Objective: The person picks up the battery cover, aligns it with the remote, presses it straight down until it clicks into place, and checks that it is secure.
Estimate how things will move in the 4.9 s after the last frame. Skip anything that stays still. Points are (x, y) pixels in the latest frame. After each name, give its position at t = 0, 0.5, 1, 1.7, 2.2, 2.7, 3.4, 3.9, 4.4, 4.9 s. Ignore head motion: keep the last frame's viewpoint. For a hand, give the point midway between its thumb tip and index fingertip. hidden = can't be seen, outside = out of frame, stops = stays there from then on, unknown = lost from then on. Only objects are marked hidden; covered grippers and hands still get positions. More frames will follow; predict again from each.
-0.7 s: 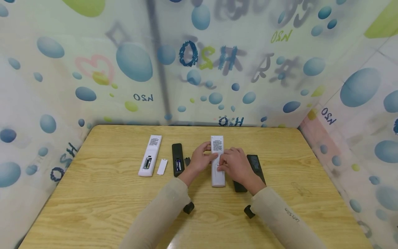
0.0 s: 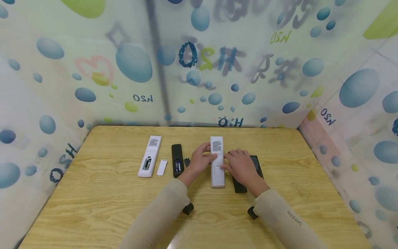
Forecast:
white remote with orange batteries: (217, 162) (217, 163) (216, 163) (214, 163) (213, 162) (218, 165) (217, 170) stops
left hand: (211, 148) (211, 148) (210, 148) (211, 148) (211, 148) (214, 152) (211, 155) (210, 155) (199, 147) (175, 142)
right hand: (219, 162) (218, 163) (217, 164) (217, 163) (217, 165) (230, 157) (232, 159) (229, 160) (221, 161) (206, 164)

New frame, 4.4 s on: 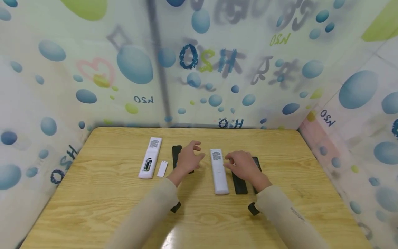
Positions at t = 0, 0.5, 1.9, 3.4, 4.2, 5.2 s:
short black remote: (176, 156) (176, 156) (177, 162) (179, 161) (191, 160) (199, 159)
black battery cover: (188, 165) (188, 165) (188, 166) (190, 167) (202, 167) (208, 168)
left hand: (199, 148) (176, 143) (174, 148) (175, 147) (187, 144) (196, 144)
right hand: (221, 162) (206, 165) (185, 163) (186, 162) (198, 162) (205, 163)

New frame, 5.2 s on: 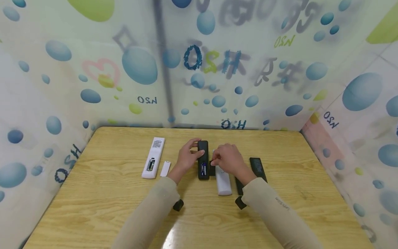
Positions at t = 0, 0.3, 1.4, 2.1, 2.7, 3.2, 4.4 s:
black battery cover: (212, 169) (206, 168) stops

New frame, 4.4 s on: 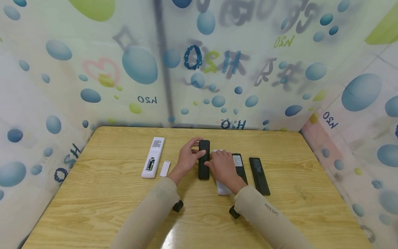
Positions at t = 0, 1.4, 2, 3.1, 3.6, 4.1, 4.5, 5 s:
short black remote: (204, 160) (207, 161) (209, 164) (204, 175) (203, 176) stops
black battery cover: (204, 169) (204, 169) (206, 171) (203, 181) stops
left hand: (200, 144) (200, 144) (200, 146) (197, 157) (197, 158) (193, 153) (168, 142) (145, 141)
right hand: (204, 161) (203, 162) (206, 164) (220, 163) (220, 163) (217, 164) (205, 164) (187, 165)

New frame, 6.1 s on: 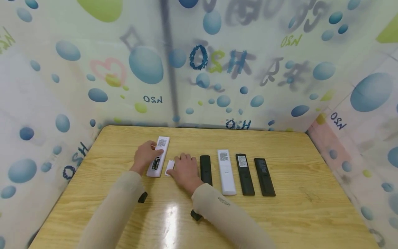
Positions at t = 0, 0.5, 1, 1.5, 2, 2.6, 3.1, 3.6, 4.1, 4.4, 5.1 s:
white remote with dark batteries: (158, 156) (158, 156) (157, 157) (156, 152) (167, 157) (185, 156) (189, 155) stops
white battery cover: (170, 167) (170, 168) (168, 171) (168, 172) (178, 171) (197, 168) (200, 170) (193, 167) (189, 166) stops
left hand: (155, 147) (156, 148) (155, 147) (155, 141) (164, 145) (179, 145) (182, 146) stops
right hand: (168, 165) (167, 167) (166, 167) (165, 166) (174, 166) (193, 163) (196, 164) (188, 163) stops

